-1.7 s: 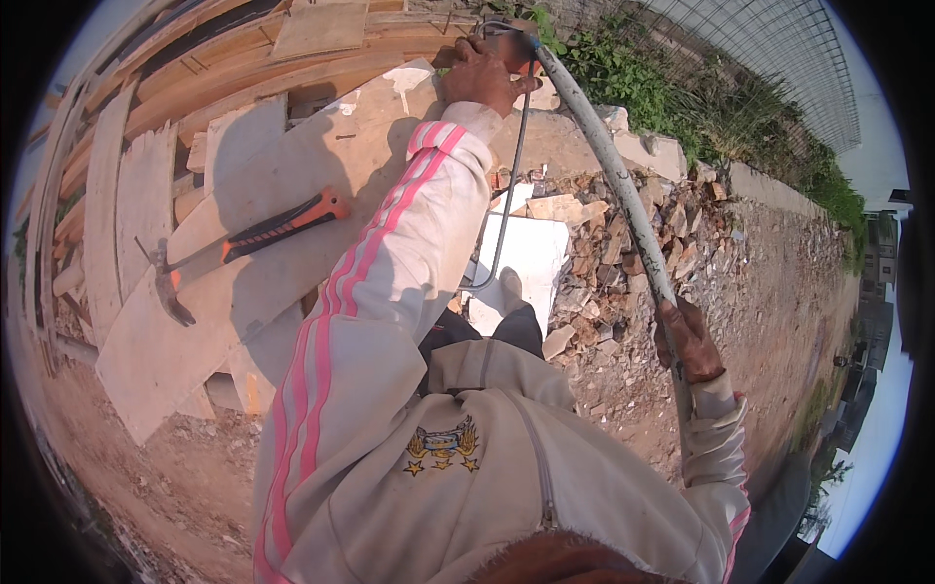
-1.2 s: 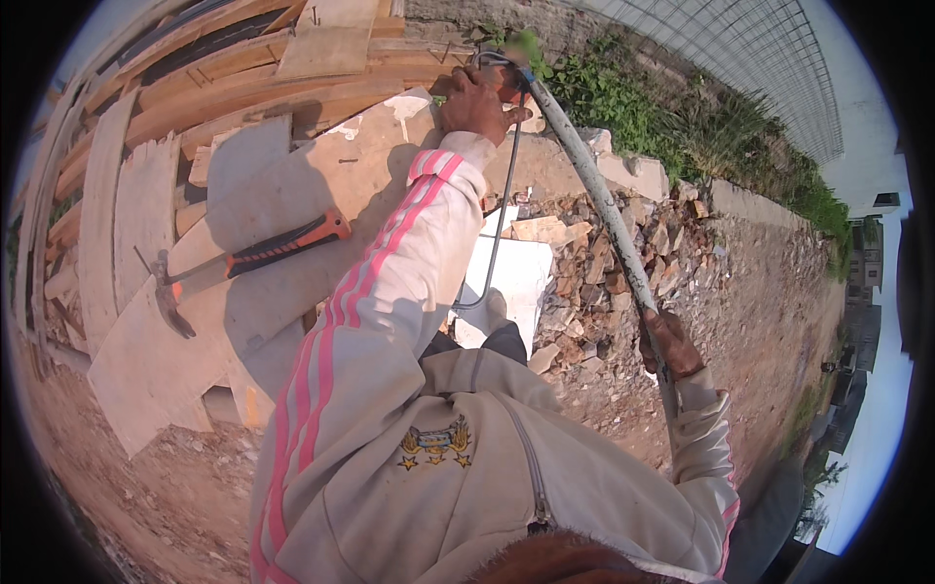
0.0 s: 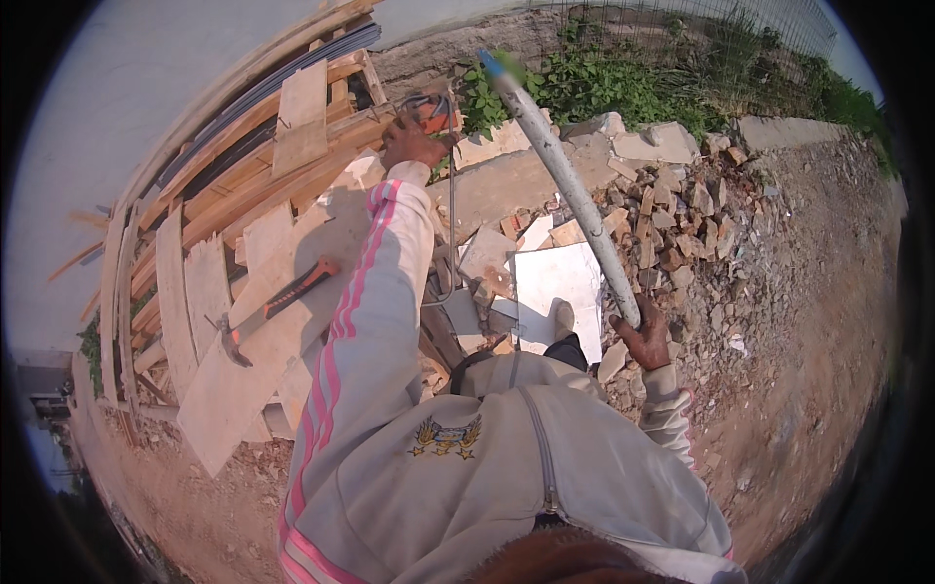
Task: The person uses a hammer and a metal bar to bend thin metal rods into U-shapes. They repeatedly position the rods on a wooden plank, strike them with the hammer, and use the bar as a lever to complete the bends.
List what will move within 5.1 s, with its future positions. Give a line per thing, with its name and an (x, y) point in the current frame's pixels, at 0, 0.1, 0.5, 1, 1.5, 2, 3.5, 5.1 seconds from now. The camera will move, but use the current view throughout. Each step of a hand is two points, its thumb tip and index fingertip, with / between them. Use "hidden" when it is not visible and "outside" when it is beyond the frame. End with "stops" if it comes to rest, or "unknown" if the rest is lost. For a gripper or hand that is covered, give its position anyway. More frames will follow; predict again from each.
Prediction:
white metal bending bar with blue tip: (576, 196) (594, 224) (616, 293) (650, 349) hidden hidden (546, 59) (467, 74)
thin metal rod: (451, 204) (449, 207) (449, 178) (637, 220) hidden hidden hidden hidden
left hand: (456, 140)/(398, 115) (450, 134)/(393, 109) (450, 112)/(453, 109) (652, 186)/(649, 192) (667, 184)/(653, 173) (520, 128)/(514, 120) (342, 86)/(341, 95) (556, 112)/(561, 116)
right hand: (609, 321)/(619, 305) (615, 331)/(627, 322) (634, 362)/(645, 356) (636, 383)/(638, 392) (643, 385)/(645, 395) (647, 286)/(652, 292) (569, 90)/(577, 92) (515, 77)/(516, 73)

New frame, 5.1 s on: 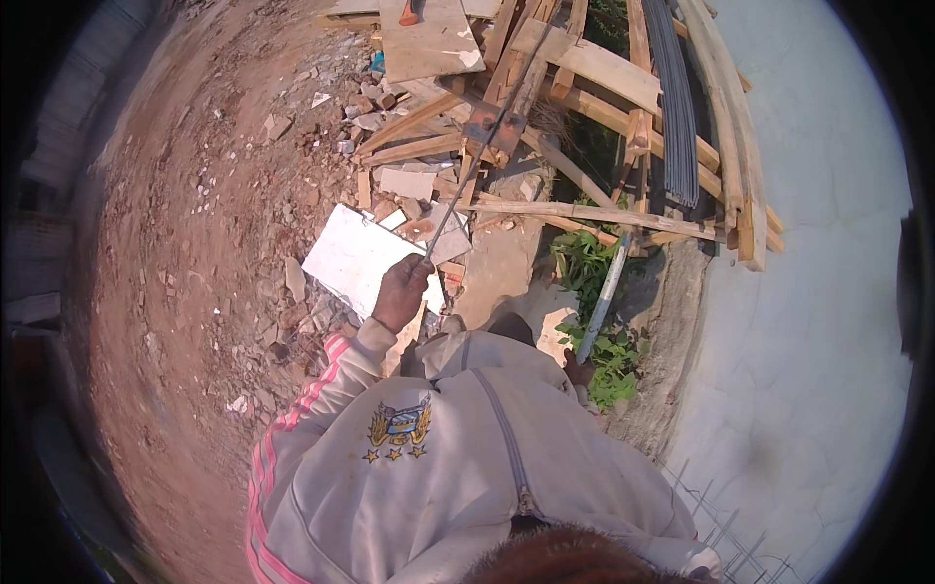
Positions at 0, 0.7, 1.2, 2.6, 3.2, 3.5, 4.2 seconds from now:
white metal bending bar with blue tip: (603, 302) (584, 238) (570, 242) (587, 238) (562, 244) stops
thin metal rod: (484, 149) (482, 136) (476, 132) (490, 136) (478, 152) (479, 152) (448, 185)
left hand: (427, 265)/(426, 276) (419, 263)/(420, 264) (417, 285)/(415, 289) (409, 256)/(408, 259) (420, 253)/(418, 255) (422, 252)/(420, 257) (355, 371)/(343, 365)
right hand: (567, 348)/(574, 357) (569, 291)/(573, 296) (563, 298)/(568, 297) (605, 296)/(602, 309) (586, 284)/(581, 302) (574, 290)/(573, 310) (577, 279)/(567, 302)

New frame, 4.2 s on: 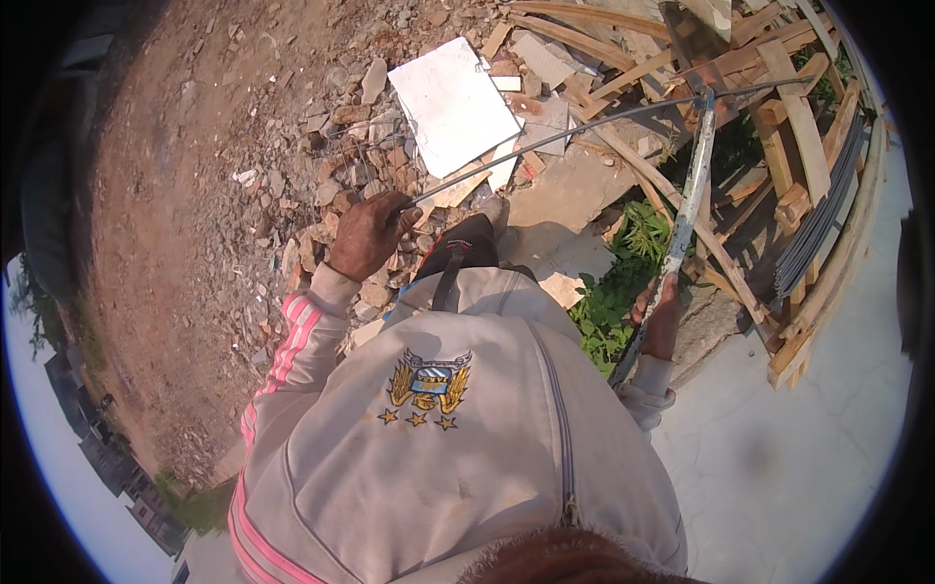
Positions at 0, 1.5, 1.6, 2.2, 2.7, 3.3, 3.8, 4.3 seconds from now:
white metal bending bar with blue tip: (681, 238) (561, 140) (560, 128) (552, 56) (539, 50) (579, 102) (700, 20) (788, 52)
thin metal rod: (643, 108) (664, 51) (668, 56) (682, 34) (684, 59) (704, 59) hidden hidden
left hand: (421, 217)/(408, 201) outside outside outside outside outside unknown
right hand: (675, 275)/(651, 285) (537, 142)/(499, 147) (532, 126)/(494, 132) (512, 34)/(476, 38) (504, 13)/(488, 41) (508, 55)/(501, 72) outside/(628, 3) (736, 7)/(743, 46)

